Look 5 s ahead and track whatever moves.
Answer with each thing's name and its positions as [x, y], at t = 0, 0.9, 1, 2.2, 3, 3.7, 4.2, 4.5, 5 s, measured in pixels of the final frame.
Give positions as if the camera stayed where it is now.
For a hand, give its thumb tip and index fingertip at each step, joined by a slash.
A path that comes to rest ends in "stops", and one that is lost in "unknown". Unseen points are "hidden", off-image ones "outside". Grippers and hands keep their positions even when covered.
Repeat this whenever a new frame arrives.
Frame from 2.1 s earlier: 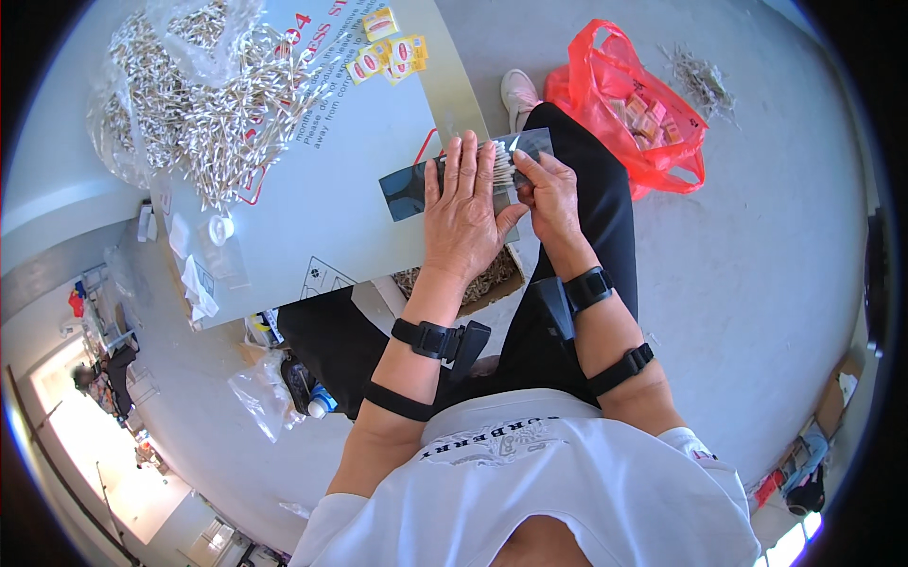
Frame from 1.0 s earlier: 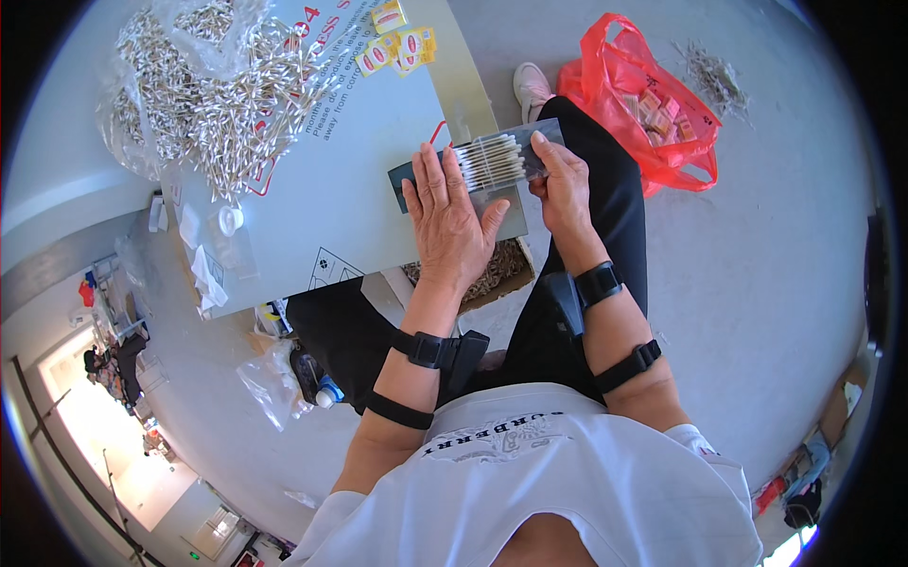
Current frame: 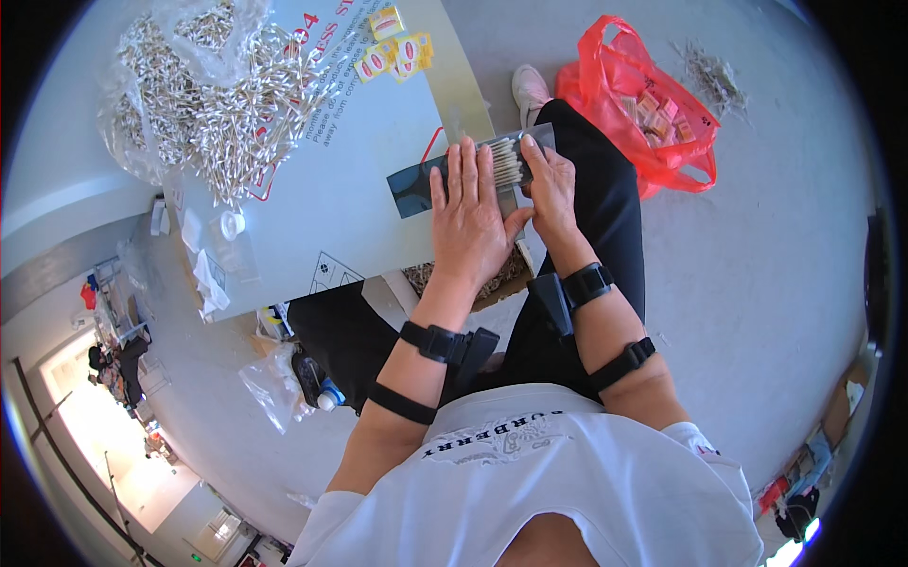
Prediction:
yellow label card: [370, 64] [370, 64] [370, 64] [368, 64] [379, 61] [387, 104] [453, 176] [459, 173] [469, 166]
left hand: [528, 208]/[483, 148] [514, 208]/[477, 145] [513, 205]/[471, 144] [381, 66]/[369, 63] [385, 68]/[363, 63] [384, 109]/[380, 123] [448, 172]/[442, 182] [450, 176]/[444, 184] [457, 166]/[447, 172]
right hand: [519, 138]/[514, 153] [509, 131]/[506, 142] [509, 131]/[506, 142] [554, 129]/[538, 142] [534, 135]/[535, 155] [517, 139]/[516, 148] [512, 139]/[511, 149] stops

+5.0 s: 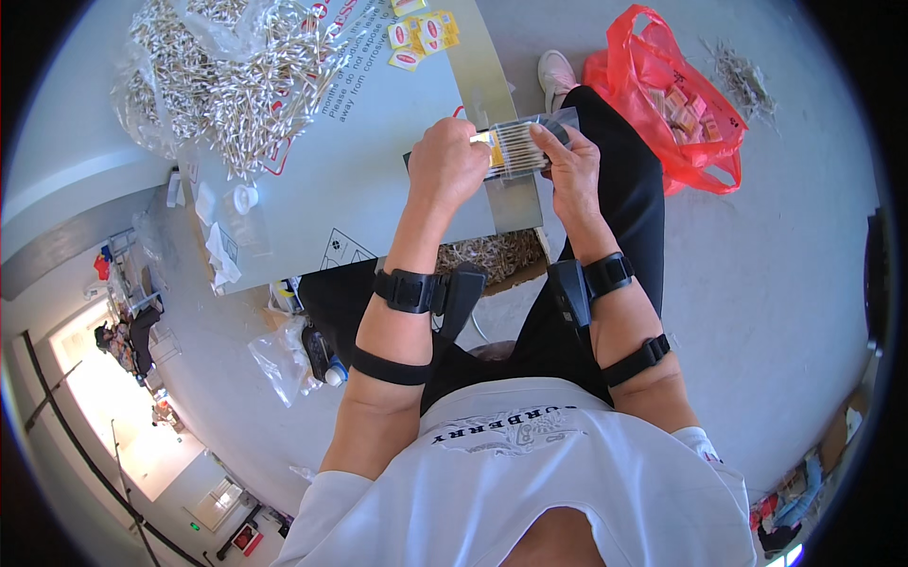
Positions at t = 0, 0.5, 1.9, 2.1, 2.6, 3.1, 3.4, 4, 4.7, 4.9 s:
yellow label card: [491, 149] [494, 150] [513, 149] stops
small bunch of cotton swabs: hidden hidden hidden hidden hidden hidden hidden [383, 123] [368, 147] [357, 152]
left hand: [479, 148]/[468, 153] [480, 150]/[472, 155] [490, 143]/[483, 146] [491, 148]/[472, 132] [522, 182]/[465, 131] [526, 184]/[474, 129] [377, 142]/[348, 122] [380, 134]/[371, 132] [357, 162]/[346, 151] [411, 154]/[404, 145]
right hand: [532, 125]/[531, 133] [531, 126]/[531, 132] [533, 124]/[531, 132] [537, 124]/[533, 133] [538, 126]/[533, 131] [556, 120]/[548, 133] [610, 122]/[615, 114] [418, 187]/[410, 168] [430, 167]/[415, 146] [555, 130]/[562, 108]

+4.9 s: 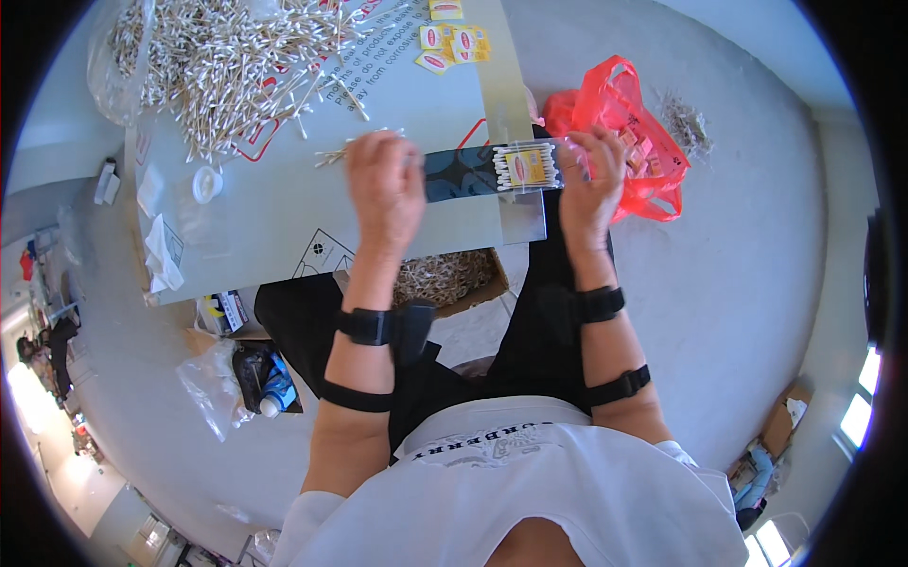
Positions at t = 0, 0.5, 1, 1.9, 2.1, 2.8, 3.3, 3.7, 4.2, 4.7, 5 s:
single cotton swab: hidden hidden hidden [501, 146] [500, 147] [486, 150] [417, 238] hidden hidden hidden hidden
single cotton swab: hidden hidden hidden hidden hidden hidden hidden [364, 156] [473, 153] [512, 146] hidden
left hand: [416, 158]/[413, 147] [487, 152]/[487, 152] [485, 154]/[485, 153] [473, 153]/[475, 148] [471, 149]/[472, 144] [455, 152]/[461, 147] [409, 233]/[408, 228] [364, 173]/[357, 168] [434, 158]/[440, 155] [475, 155]/[484, 145] [498, 178]/[461, 128]
right hand: [559, 154]/[569, 136] [552, 143]/[550, 141] [543, 143]/[543, 142] [535, 154]/[540, 140] [535, 156]/[536, 142] [533, 149]/[534, 145] [536, 146]/[534, 142] [540, 146]/[538, 141] [536, 147]/[533, 143] [537, 144]/[536, 137] [555, 139]/[550, 141]

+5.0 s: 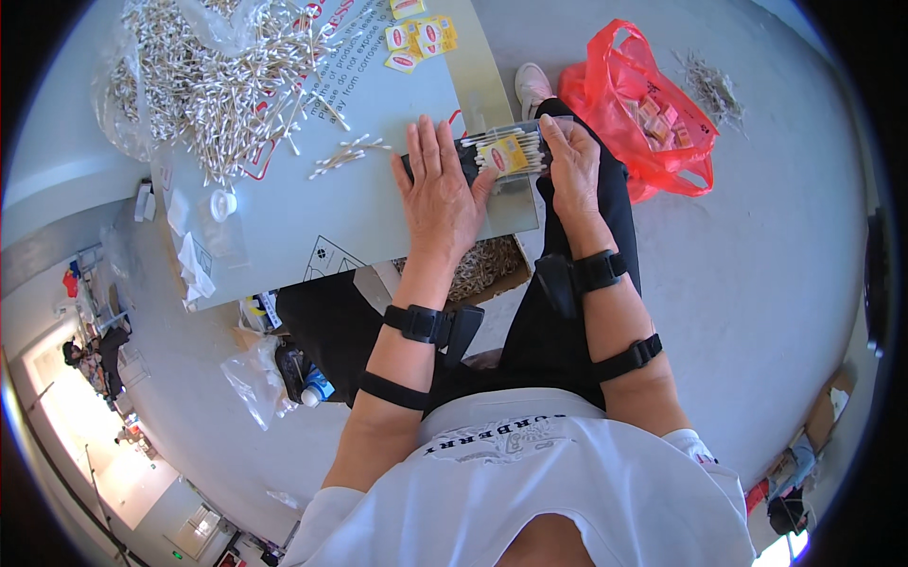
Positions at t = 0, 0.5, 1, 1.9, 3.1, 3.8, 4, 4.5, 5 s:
small bunch of cotton swabs: [349, 155] [349, 155] [349, 155] [375, 183] [380, 163] [378, 173] [389, 171] [394, 167] [389, 178]
left hand: [486, 168]/[439, 124] [516, 176]/[459, 122] [497, 183]/[451, 133] [389, 184]/[383, 177] [428, 176]/[356, 142] [421, 203]/[341, 181] [434, 202]/[355, 176] [432, 201]/[364, 158] [363, 145]/[349, 130]
right hand: [543, 119]/[540, 121] [538, 118]/[535, 129] [552, 117]/[556, 117] [401, 126]/[399, 124] [409, 168]/[405, 159] [432, 175]/[429, 155] [432, 177]/[429, 159] [418, 182]/[408, 152] [408, 155]/[413, 129]

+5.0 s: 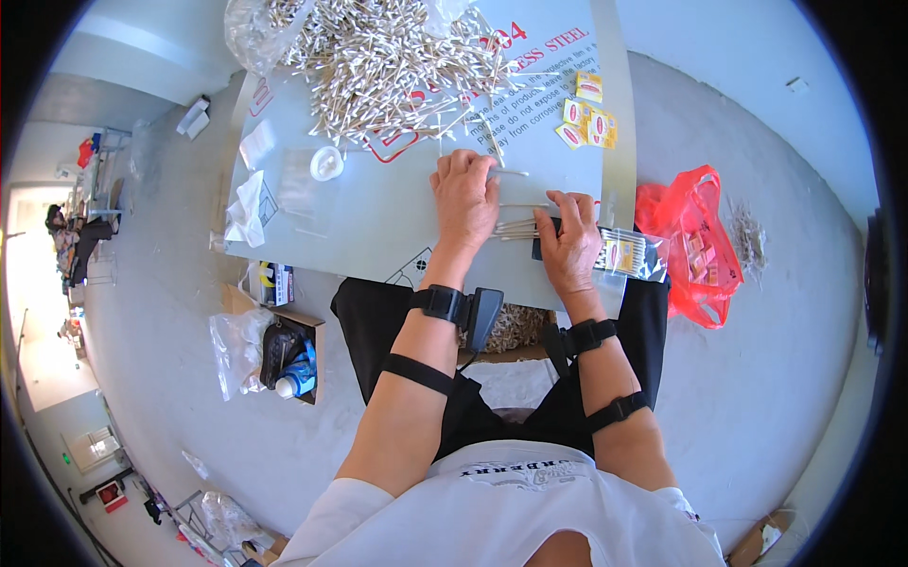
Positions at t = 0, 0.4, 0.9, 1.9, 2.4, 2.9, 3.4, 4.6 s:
left hand: [496, 184]/[493, 165] [506, 152]/[492, 154] [476, 177]/[466, 178] [466, 137]/[443, 122] [480, 160]/[475, 159] [538, 229]/[508, 180] [497, 183]/[470, 153] [513, 206]/[514, 202]
right hand: [535, 214]/[550, 194] [534, 218]/[543, 202] [535, 220]/[543, 198] [538, 218]/[545, 203] [538, 217]/[545, 203] [564, 206]/[563, 195] [560, 176]/[554, 154] [560, 213]/[562, 207]

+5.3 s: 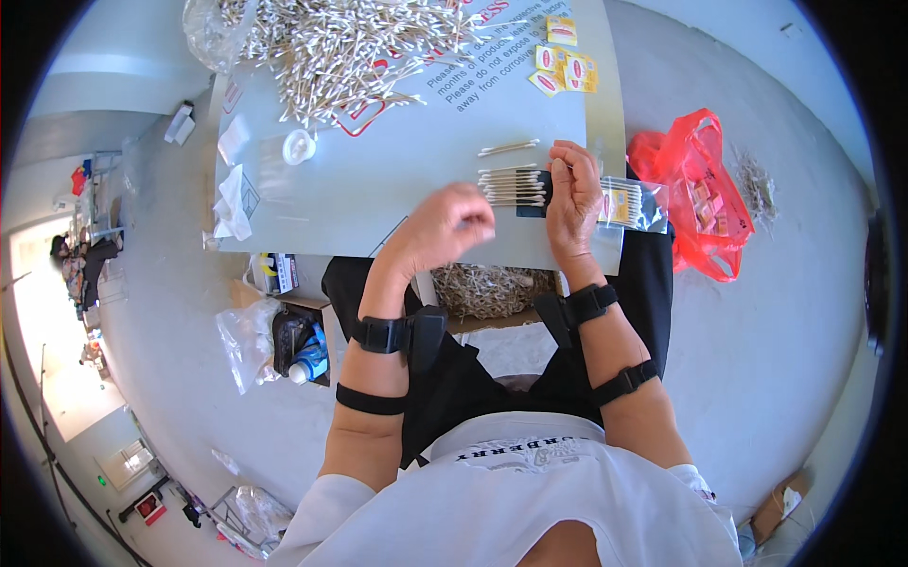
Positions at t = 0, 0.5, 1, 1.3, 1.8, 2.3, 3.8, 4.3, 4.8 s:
small bunch of cotton swabs: [511, 187] [511, 187] [511, 187] [515, 183] [527, 195] [532, 193] [540, 191] stops
left hand: [476, 210]/[473, 208] [411, 107]/[399, 117] [470, 145]/[473, 139] [494, 146]/[492, 122] [491, 150]/[501, 134] [539, 234]/[522, 172] stops
right hand: [556, 159]/[552, 153] [548, 161]/[548, 156] [554, 151]/[553, 138] [531, 134]/[528, 113] [551, 164]/[550, 144] [544, 234]/[541, 182] [558, 212]/[561, 211] [558, 210]/[556, 172] [562, 178]/[580, 140]

